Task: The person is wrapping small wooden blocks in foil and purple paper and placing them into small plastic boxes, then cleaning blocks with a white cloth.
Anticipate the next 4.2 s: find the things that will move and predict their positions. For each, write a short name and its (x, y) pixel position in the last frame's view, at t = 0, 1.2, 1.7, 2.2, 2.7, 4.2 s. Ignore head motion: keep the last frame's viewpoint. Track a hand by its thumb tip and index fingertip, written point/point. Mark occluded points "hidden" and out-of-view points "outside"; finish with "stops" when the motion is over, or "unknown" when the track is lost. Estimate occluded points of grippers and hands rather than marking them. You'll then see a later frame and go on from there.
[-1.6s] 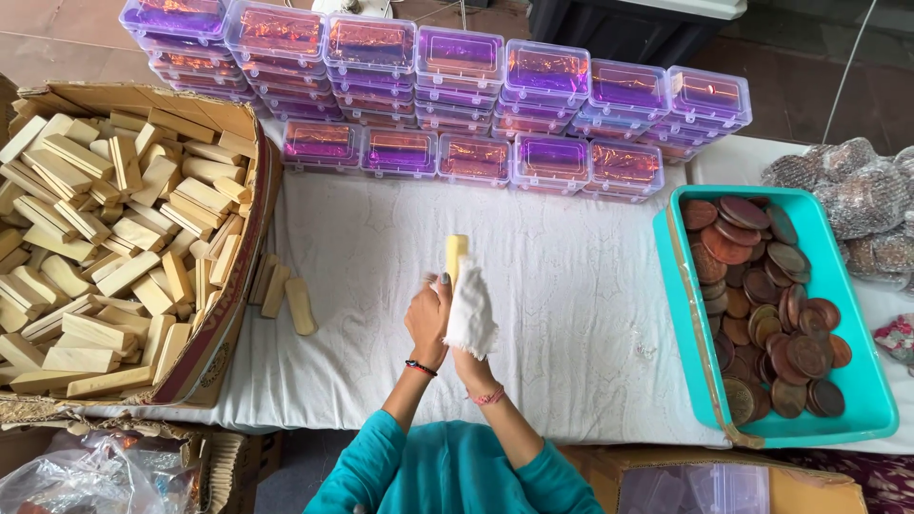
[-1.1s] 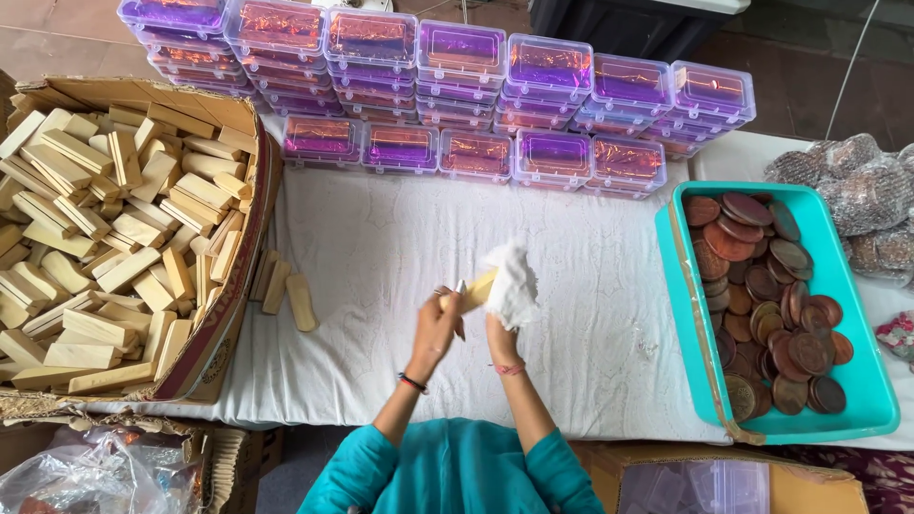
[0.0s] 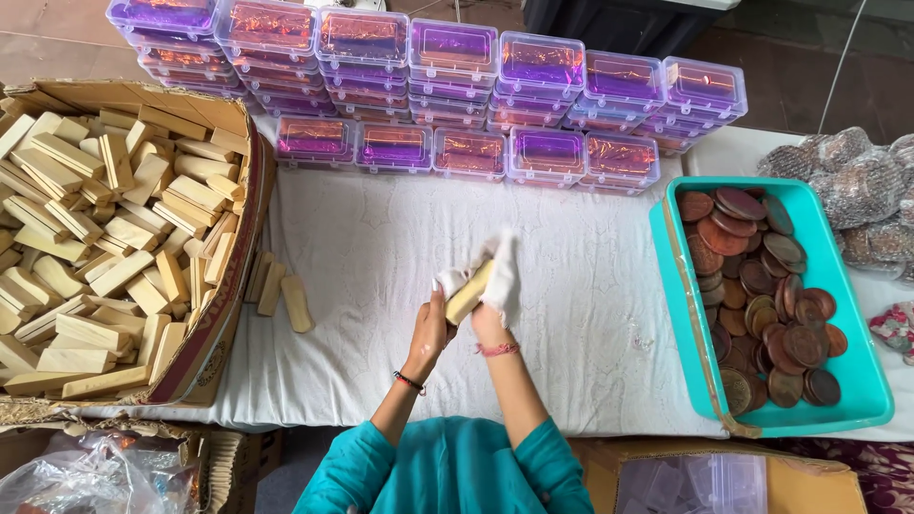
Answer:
pale wooden block: (470, 291) (469, 314) (437, 214) (425, 204) stops
white cloth: (498, 283) (504, 290) (525, 304) (530, 288) (489, 288) (451, 253)
left hand: (438, 292)/(453, 320) (458, 307)/(464, 318) (430, 214)/(428, 214) (393, 245)/(368, 223) (310, 311)/(287, 291) (422, 272)/(443, 256)
right hand: (506, 250)/(498, 244) (494, 287)/(490, 268) (525, 307)/(522, 299) (524, 291)/(525, 276) (502, 292)/(492, 278) (451, 276)/(453, 248)

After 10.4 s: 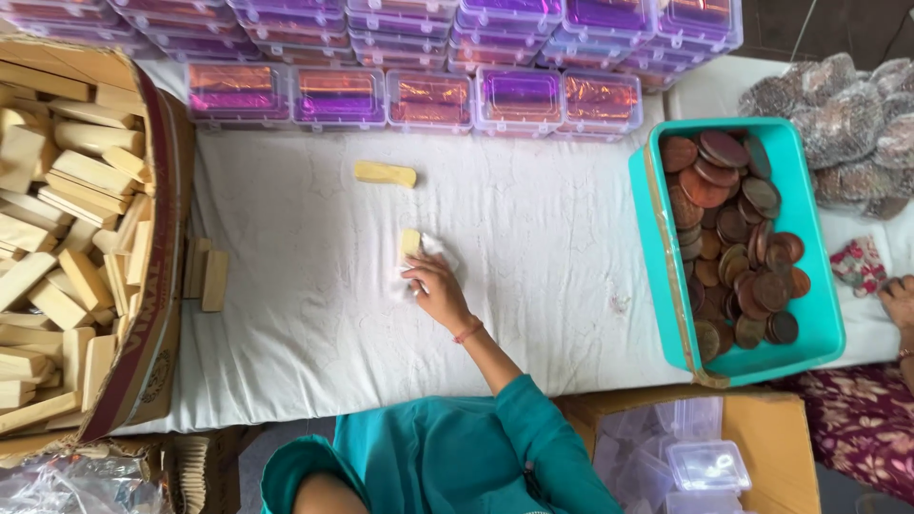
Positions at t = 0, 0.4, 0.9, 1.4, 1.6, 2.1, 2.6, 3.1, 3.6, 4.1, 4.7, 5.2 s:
pale wooden block: (411, 253) (413, 243) (406, 234) (397, 223) (370, 233) (401, 232) (395, 255) (405, 259) (415, 263) (425, 279) (369, 246) (394, 249)
white cloth: (426, 267) (477, 244) (418, 212) (406, 212) (406, 286) (385, 256) (423, 243) (404, 279) (448, 241) (403, 252) (380, 284) (388, 285)
left hand: (391, 357)/(250, 229) (424, 258)/(402, 222) (409, 243)/(425, 224) (390, 234)/(404, 209) (370, 230)/(350, 202) (396, 256)/(418, 224) (377, 244)/(400, 229) (415, 259)/(431, 244) (403, 251)/(413, 230) (412, 264)/(423, 240) (363, 247)/(382, 220) (384, 253)/(401, 236)
right hand: (410, 282)/(399, 273) (486, 253)/(484, 245) (426, 238)/(426, 200) (418, 253)/(409, 218) (425, 295)/(414, 278) (403, 285)/(389, 247) (432, 264)/(435, 226) (435, 274)/(417, 239) (461, 249)/(465, 227) (435, 252)/(433, 221) (418, 308)/(407, 271) (427, 261)/(434, 248)

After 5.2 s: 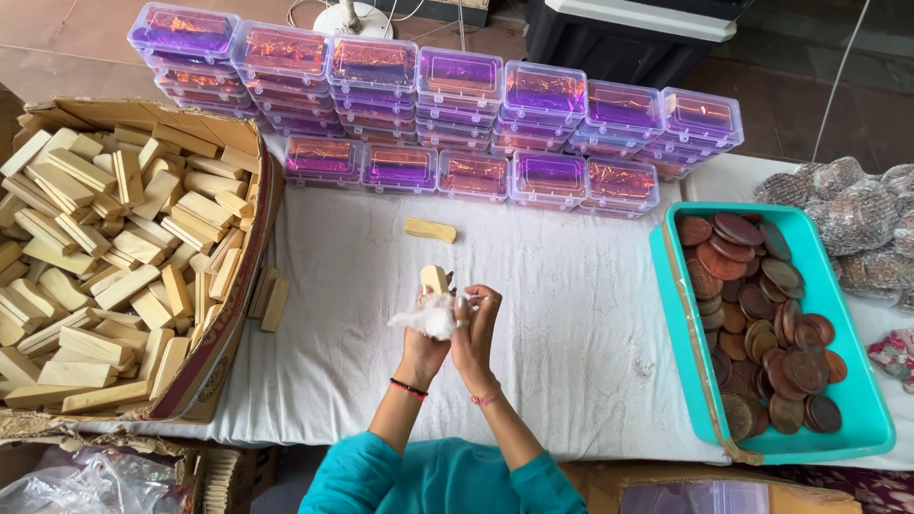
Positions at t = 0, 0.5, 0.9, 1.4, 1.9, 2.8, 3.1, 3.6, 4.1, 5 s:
pale wooden block: (434, 290) (439, 307) (442, 290) (429, 287) (426, 286) (420, 282) (418, 280) (429, 302) (446, 302) (415, 297)
white cloth: (428, 316) (463, 297) (446, 279) (441, 311) (436, 309) (462, 258) (438, 296) (448, 284) (456, 268) (424, 320)
left hand: (426, 292)/(441, 279) (412, 285)/(435, 272) (431, 291)/(443, 273) (431, 284)/(430, 259) (420, 289)/(441, 275) (439, 297)/(445, 275) (409, 284)/(406, 262) (416, 294)/(431, 270) (432, 291)/(456, 286) (392, 290)/(425, 278)
right hand: (464, 296)/(471, 287) (466, 304)/(469, 288) (440, 304)/(452, 264) (436, 334)/(449, 286) (426, 334)/(438, 289) (440, 304)/(454, 265) (420, 354)/(431, 313) (436, 333)/(449, 296) (444, 314)/(462, 274) (436, 353)/(428, 333)

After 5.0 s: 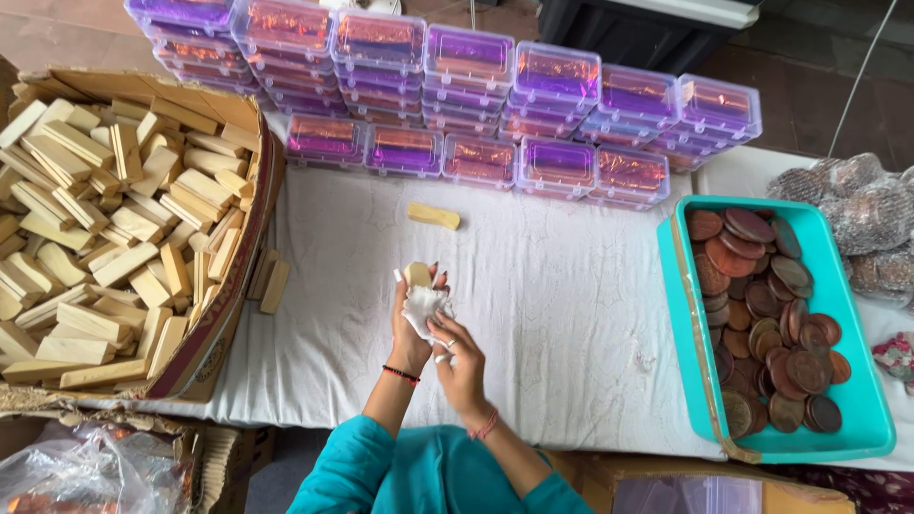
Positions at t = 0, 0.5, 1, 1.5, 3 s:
pale wooden block: (418, 286) (439, 288) (444, 328) (422, 312) (435, 214)
white cloth: (427, 310) (421, 305) (446, 280) (489, 322) (490, 319)
left hand: (396, 278)/(429, 267) (429, 283)/(457, 275) (442, 297)/(454, 291) (433, 294)/(433, 295) (421, 214)/(435, 203)
right hand: (438, 343)/(431, 323) (436, 325)/(430, 299) (465, 284)/(456, 268) (502, 307)/(495, 318) (505, 304)/(499, 316)

